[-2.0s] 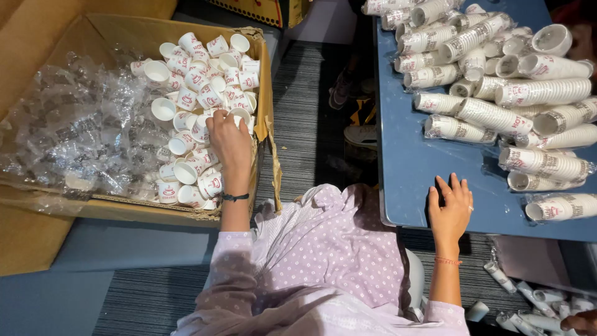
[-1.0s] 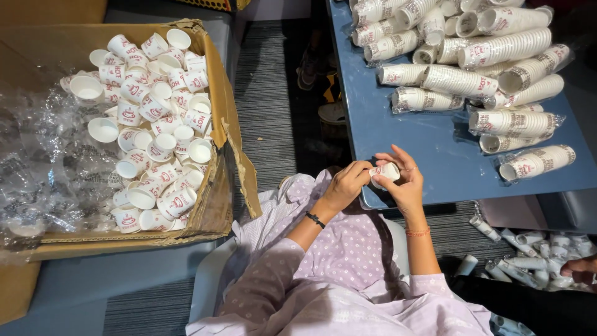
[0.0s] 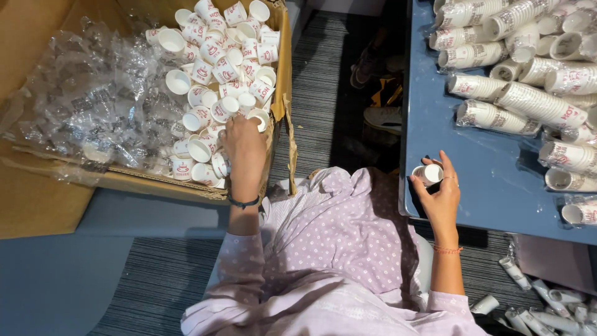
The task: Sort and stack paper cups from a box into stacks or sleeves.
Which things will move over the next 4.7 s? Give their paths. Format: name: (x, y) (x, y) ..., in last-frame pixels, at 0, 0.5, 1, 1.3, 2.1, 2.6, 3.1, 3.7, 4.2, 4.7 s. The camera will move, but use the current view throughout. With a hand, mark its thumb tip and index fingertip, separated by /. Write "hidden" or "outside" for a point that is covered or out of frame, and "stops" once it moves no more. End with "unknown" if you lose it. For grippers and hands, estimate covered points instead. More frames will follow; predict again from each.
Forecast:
white paper cup with red print: (257, 119) (255, 118) (271, 110) (355, 140) (429, 166) stops
white paper cup with red print: (221, 164) (221, 164) (221, 164) (221, 164) (221, 164) (221, 164) (221, 164) (229, 154) (230, 142) (320, 152)
left hand: (262, 131)/(258, 118) (250, 129)/(253, 128) (280, 116)/(267, 122) (363, 150)/(353, 122) (432, 177)/(430, 151) (431, 183)/(429, 157) (428, 185)/(428, 157) (420, 172)/(419, 143) (421, 172)/(420, 145) (425, 186)/(427, 159)
right hand: (413, 177)/(441, 151) (411, 177)/(439, 152) (413, 177)/(448, 152) (411, 176)/(463, 158) (420, 175)/(440, 168) (429, 182)/(458, 153) (323, 141)/(324, 123) (233, 170)/(237, 148) (231, 158)/(237, 134) (328, 167)/(326, 141)

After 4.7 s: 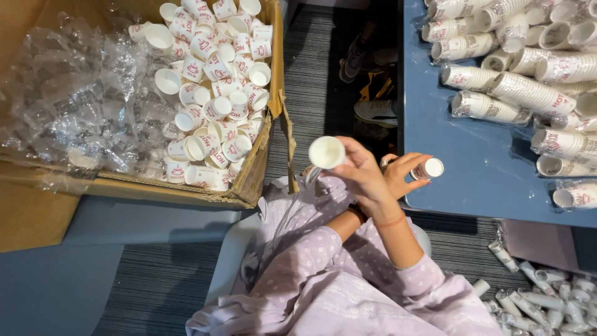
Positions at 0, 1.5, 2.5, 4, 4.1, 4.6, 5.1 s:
white paper cup with red print: (326, 153) (414, 169) (414, 169) (414, 169) (414, 169) (414, 169) hidden
white paper cup with red print: hidden hidden hidden (288, 104) (291, 101) (337, 107) (434, 171)
white paper cup with red print: hidden hidden hidden hidden hidden (298, 103) (409, 155)
left hand: (428, 183)/(430, 157) (267, 145)/(253, 127) (283, 177)/(281, 166) (282, 115)/(277, 103) (282, 110)/(280, 99) (299, 110)/(296, 84) (412, 168)/(412, 140)
right hand: (336, 169)/(331, 141) (420, 170)/(423, 161) (311, 227)/(311, 186) (293, 109)/(294, 89) (287, 110)/(290, 88) (327, 117)/(346, 92) (422, 179)/(442, 156)

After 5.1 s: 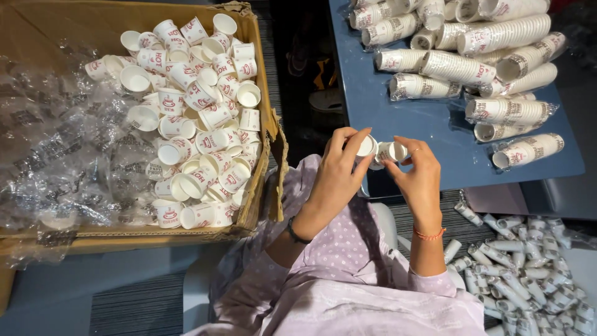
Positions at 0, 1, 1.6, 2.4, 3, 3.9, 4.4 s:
white paper cup with red print: (366, 147) (387, 156) (374, 160) (374, 160) (374, 160) hidden hidden
white paper cup with red print: hidden hidden hidden (228, 170) (396, 149) hidden hidden
white paper cup with red print: hidden hidden (200, 171) (193, 170) (340, 150) (391, 154) (392, 154)
left hand: (371, 156)/(366, 130) (369, 171)/(371, 140) (216, 186)/(200, 165) (207, 177)/(178, 149) (353, 158)/(338, 128) (394, 173)/(390, 133) (261, 182)/(250, 159)
right hand: (383, 162)/(396, 136) (379, 171)/(407, 137) (353, 153)/(377, 126) (234, 190)/(231, 162) (390, 160)/(401, 132) (409, 158)/(414, 142) (389, 158)/(400, 139)

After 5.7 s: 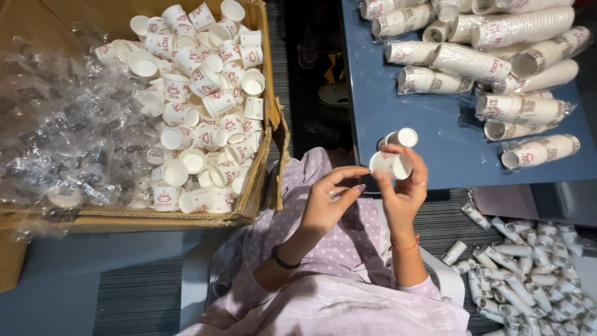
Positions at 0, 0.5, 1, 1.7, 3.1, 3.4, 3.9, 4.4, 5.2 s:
white paper cup with red print: (390, 165) (405, 141) (404, 139) (399, 138) hidden hidden hidden hidden hidden
white paper cup with red print: hidden hidden hidden (243, 138) (399, 135) stops
left hand: (362, 190)/(368, 175) (354, 196)/(362, 188) (234, 161)/(231, 151) (243, 153)/(233, 133) (352, 160)/(335, 125) (297, 137)/(279, 108) (265, 130)/(262, 123) (234, 132)/(234, 109) (229, 116)/(238, 110)
right hand: (374, 173)/(405, 147) (388, 145)/(426, 118) (386, 152)/(427, 124) (383, 153)/(432, 128) (407, 143)/(411, 129) (411, 148)/(417, 134) (414, 148)/(423, 132) (422, 149)/(434, 133) (436, 152)/(437, 134)

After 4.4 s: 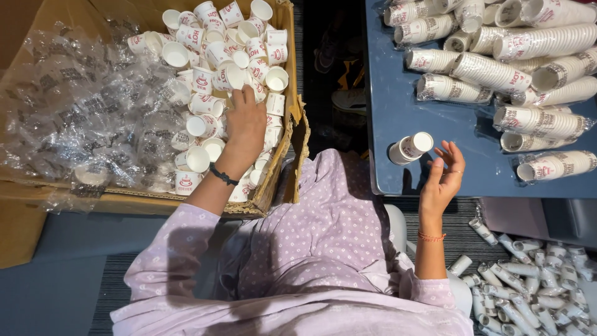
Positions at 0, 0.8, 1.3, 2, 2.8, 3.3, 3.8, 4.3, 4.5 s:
white paper cup with red print: hidden hidden (304, 102) (447, 158) (451, 138) (423, 140) (419, 146) stops
left hand: (252, 130)/(254, 108) (249, 113)/(259, 108) (303, 123)/(303, 96) (428, 172)/(449, 126) (425, 158)/(433, 119) (397, 161)/(405, 122) (382, 185)/(378, 149) (338, 256)/(332, 239) (337, 253)/(332, 234)
right hand: (438, 158)/(451, 144) (452, 162)/(454, 145) (442, 162)/(453, 151) (437, 163)/(467, 141) (433, 145)/(472, 126) (413, 144)/(449, 120) (373, 132)/(385, 114) (249, 167)/(224, 146) (252, 152)/(225, 134)

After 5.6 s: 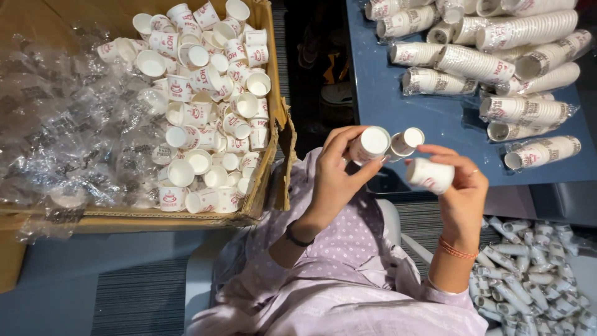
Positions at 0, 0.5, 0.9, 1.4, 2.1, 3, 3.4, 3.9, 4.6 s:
white paper cup with red print: (369, 145) (422, 130) (412, 132) (401, 140) hidden hidden hidden hidden hidden
white paper cup with red print: (430, 175) (482, 151) (466, 130) (423, 128) (412, 138) (412, 138) (412, 138) hidden hidden
white paper cup with red print: (181, 137) (181, 137) (181, 137) (181, 137) (181, 137) (271, 134) (319, 132) (429, 138) (392, 117)
left hand: (381, 160)/(368, 129) (432, 144)/(423, 116) (419, 147)/(412, 114) (407, 153)/(404, 118) (384, 176)/(365, 136) (189, 140)/(177, 120) (324, 146)/(309, 122) (425, 151)/(431, 121) (394, 131)/(387, 111)
right hand: (423, 175)/(426, 161) (515, 163)/(501, 146) (471, 143)/(497, 113) (409, 140)/(465, 113) (433, 148)/(442, 121) (435, 152)/(444, 125) (442, 155)/(445, 129) (433, 153)/(431, 133) (403, 162)/(418, 130)

